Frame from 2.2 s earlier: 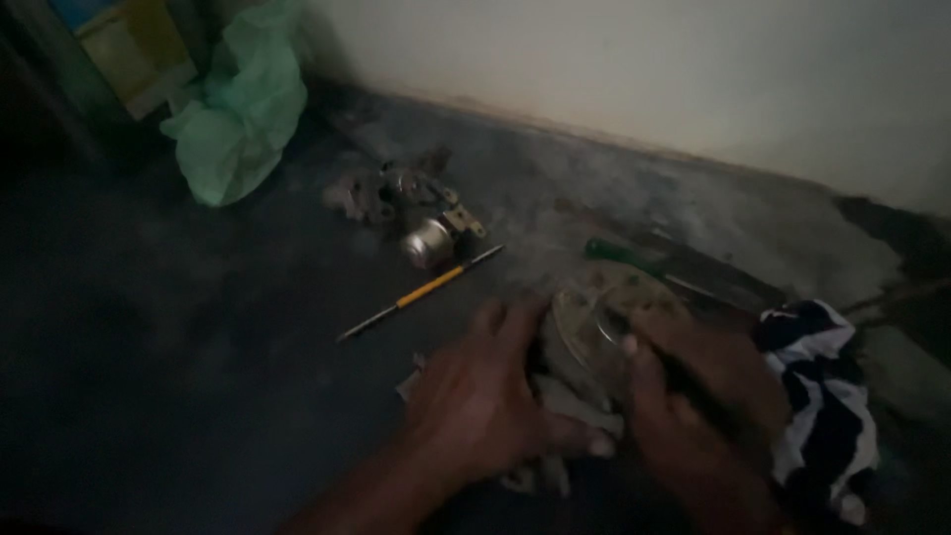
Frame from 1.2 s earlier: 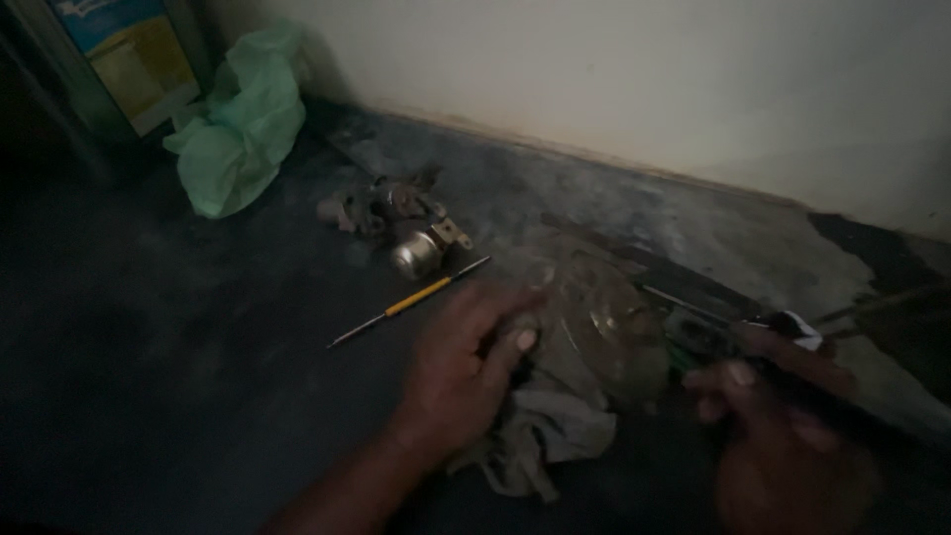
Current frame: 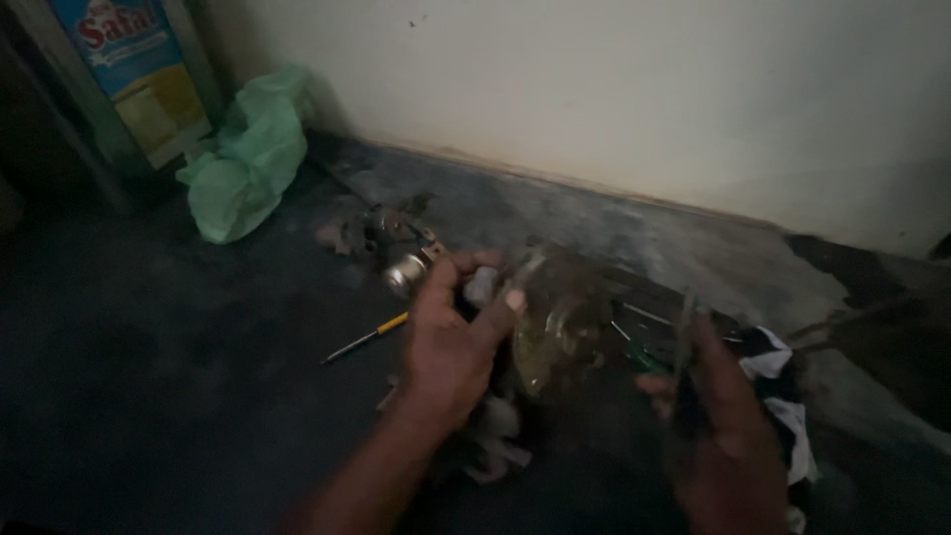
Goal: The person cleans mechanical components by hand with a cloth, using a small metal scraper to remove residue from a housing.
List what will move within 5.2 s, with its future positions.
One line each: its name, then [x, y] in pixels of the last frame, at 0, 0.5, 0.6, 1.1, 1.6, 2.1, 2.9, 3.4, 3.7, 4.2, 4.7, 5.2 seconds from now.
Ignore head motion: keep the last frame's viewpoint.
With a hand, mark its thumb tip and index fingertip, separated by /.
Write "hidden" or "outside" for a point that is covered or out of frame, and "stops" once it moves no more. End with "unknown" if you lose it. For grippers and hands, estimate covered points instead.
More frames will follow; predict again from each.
round metal housing: [547, 320] [570, 325] [572, 322] [589, 319] [564, 323] [575, 314] [568, 319] [560, 311] [563, 339] [567, 335] [581, 351] [577, 356]
flat metal scraper blade: [687, 364] [684, 377] [682, 380] [690, 363] [651, 367] [646, 357] [614, 358] [608, 371] [691, 354] [658, 396] [667, 381] hidden
left hand: [522, 294]/[498, 256] [564, 301]/[543, 259] [566, 301]/[545, 260] [590, 342]/[586, 287] [577, 315]/[542, 231] [558, 321]/[537, 269] [544, 316]/[537, 277] [519, 286]/[506, 255] [502, 286]/[521, 287] [516, 285]/[516, 299] [535, 316]/[506, 348] [525, 469]/[532, 299]
right hand: [675, 376]/[706, 332] [699, 401]/[686, 320] [709, 398]/[692, 327] [677, 398]/[691, 345] [649, 393]/[656, 343] [639, 362]/[647, 330] [627, 372]/[634, 332] [622, 402]/[635, 363] [682, 384]/[709, 357] [629, 392]/[658, 354] [648, 383]/[670, 353] [665, 370]/[648, 394]

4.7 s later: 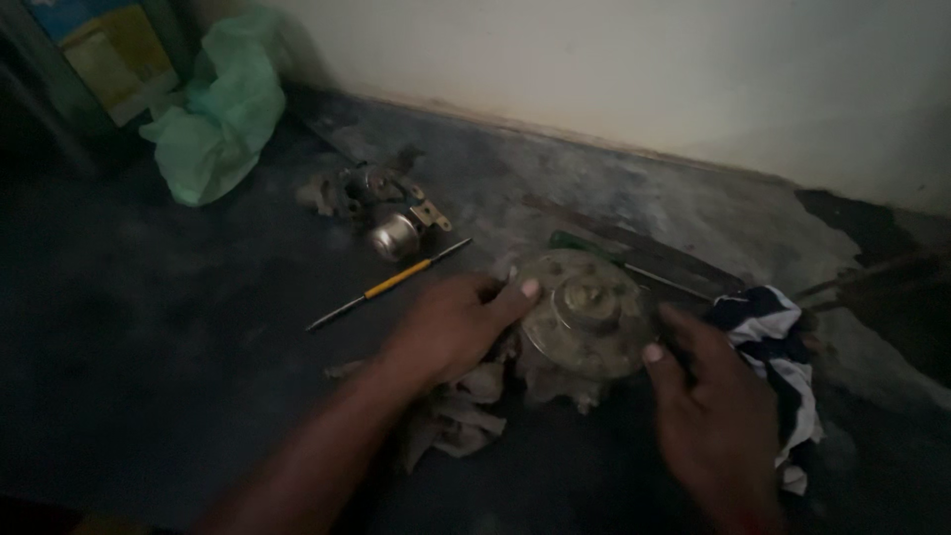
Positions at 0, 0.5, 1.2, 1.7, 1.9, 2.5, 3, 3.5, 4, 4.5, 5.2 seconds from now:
round metal housing: [582, 320] [579, 325] [582, 279] [574, 328] [570, 331] [590, 328] [569, 301] [560, 297] [584, 293] [581, 289] [575, 294]
flat metal scraper blade: [675, 349] hidden hidden [710, 300] [697, 302] [689, 303] hidden hidden hidden [772, 341] [810, 236]
left hand: [533, 283]/[501, 317] [522, 446]/[530, 264] [490, 248]/[501, 269] [505, 259]/[502, 347] [500, 260]/[498, 322] [529, 310]/[532, 314] [570, 360]/[527, 253] [553, 347]/[522, 245] [560, 347]/[548, 246] [578, 359]/[541, 250] [575, 374]/[550, 249]
right hand: [655, 352]/[678, 320] [673, 338]/[653, 363] [665, 314]/[687, 277] [664, 316]/[653, 299] [667, 313]/[653, 311] [663, 321]/[651, 307] [626, 330]/[616, 322] [610, 333]/[591, 339] [623, 339]/[604, 363] [730, 342]/[719, 339] [702, 261]/[693, 277]

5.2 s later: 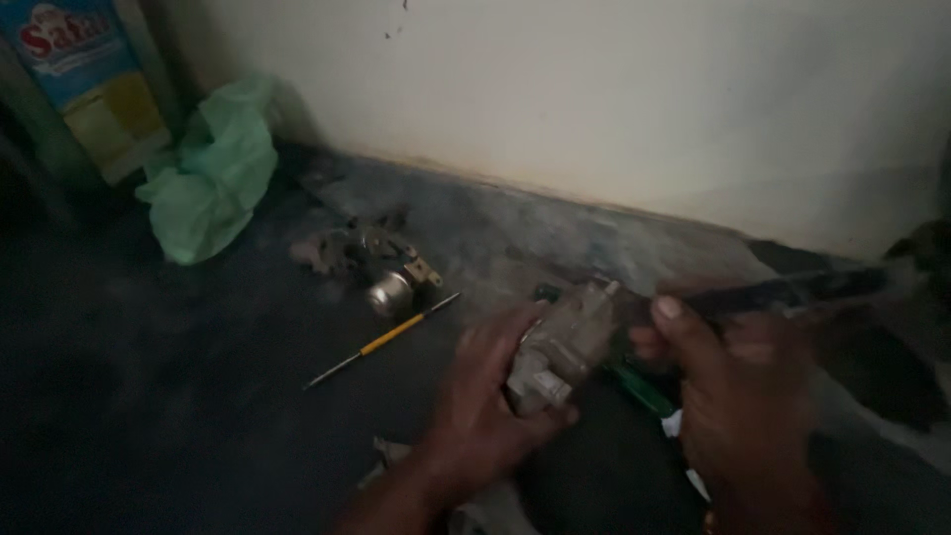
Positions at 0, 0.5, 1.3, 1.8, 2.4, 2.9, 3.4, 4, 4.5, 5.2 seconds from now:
flat metal scraper blade: [758, 296] [723, 300] [704, 379] [650, 400] [662, 394] [719, 335] [700, 347] [675, 340] [666, 363] [688, 363]
right hand: [672, 316]/[666, 329] [635, 320]/[664, 373] [620, 342]/[629, 329] [612, 360]/[611, 350] [616, 356]/[623, 347] [644, 306]/[654, 325] [618, 325]/[628, 337] [594, 324]/[607, 327] [591, 324]/[608, 347] [619, 346]/[624, 369]

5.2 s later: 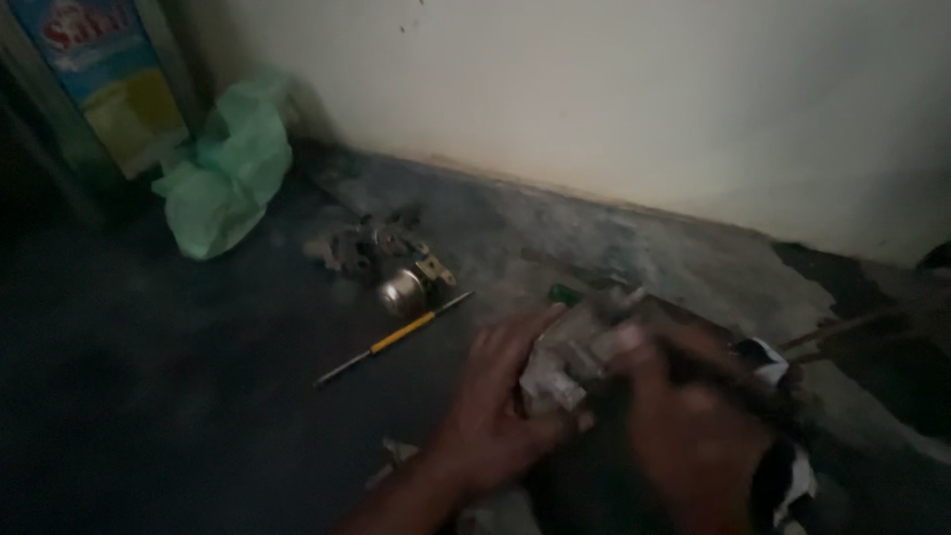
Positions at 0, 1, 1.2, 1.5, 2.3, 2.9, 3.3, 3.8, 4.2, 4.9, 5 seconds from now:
flat metal scraper blade: [706, 374] [715, 365] [688, 414] [691, 383] [721, 404] [723, 410] [742, 404] [705, 393] [690, 387] [716, 430] [708, 435]
right hand: [632, 355]/[637, 379] [646, 320]/[653, 339] [622, 345]/[637, 357] [621, 340]/[628, 366] [658, 357]/[660, 383] [665, 363]/[665, 387] [673, 370]/[675, 387] [661, 445]/[700, 446] [722, 444]/[707, 409] [636, 421]/[647, 439] [646, 434]/[644, 438]

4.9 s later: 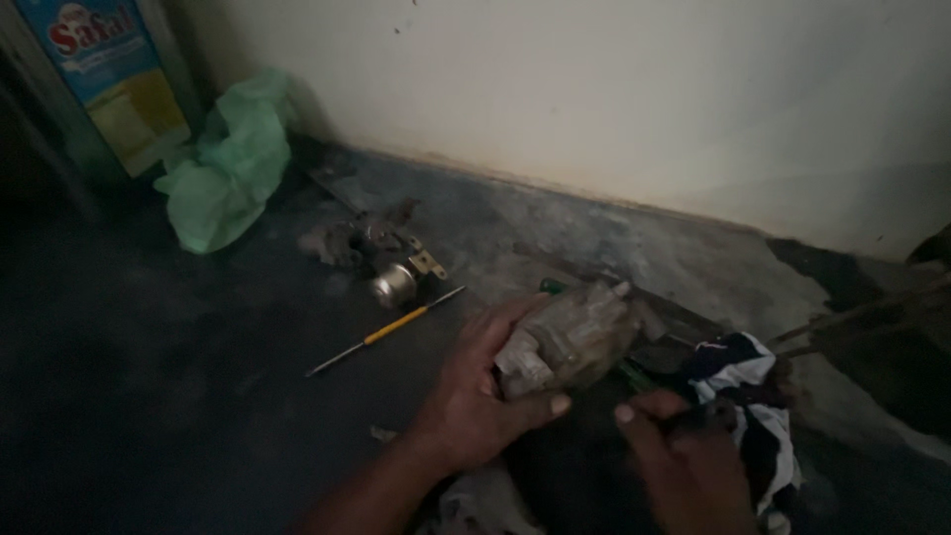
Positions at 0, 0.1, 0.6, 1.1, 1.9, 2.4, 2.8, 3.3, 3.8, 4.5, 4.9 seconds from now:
flat metal scraper blade: [701, 419] [693, 424] [709, 391] [678, 408] [673, 417] [679, 403] [663, 429] [683, 397] [660, 402] [640, 434] [644, 429]
right hand: [624, 412]/[635, 430] [633, 424]/[632, 428] [680, 356]/[678, 345] [637, 366]/[639, 346] [636, 368]/[638, 347] [629, 383]/[627, 355] [624, 376]/[619, 345] [644, 370]/[630, 334] [644, 368]/[642, 339] [638, 397]/[634, 366] [640, 387]/[629, 349]

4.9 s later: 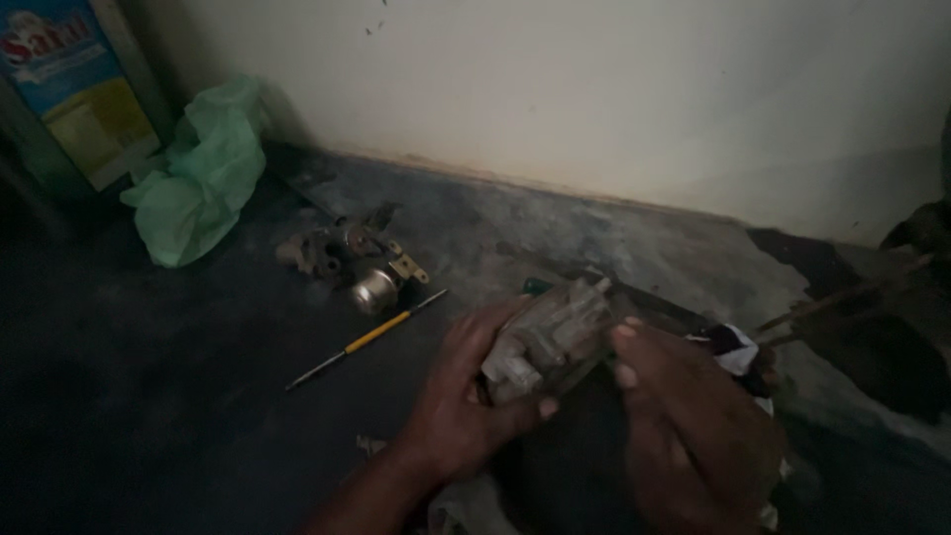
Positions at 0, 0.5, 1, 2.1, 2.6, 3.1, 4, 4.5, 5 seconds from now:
round metal housing: [547, 342] [548, 337] [551, 341] [553, 339] [548, 337] [548, 334] [533, 360] [520, 362] [516, 358]
flat metal scraper blade: [630, 427] [636, 421] [640, 416] [693, 394] [632, 420] [643, 438] [698, 422] [662, 416] [662, 413]
left hand: [548, 408]/[523, 301] [547, 405]/[523, 299] [550, 405]/[525, 299] [549, 404]/[525, 302] [552, 405]/[530, 302] [560, 408]/[517, 297] [522, 410]/[494, 309] [514, 406]/[479, 312] [513, 406]/[480, 316]
right hand: [625, 383]/[613, 345] [605, 391]/[593, 363] [624, 384]/[620, 349] [634, 376]/[631, 338] [609, 391]/[613, 355] [606, 393]/[617, 355] [687, 385]/[689, 355] [634, 385]/[631, 357] [649, 380]/[651, 350]

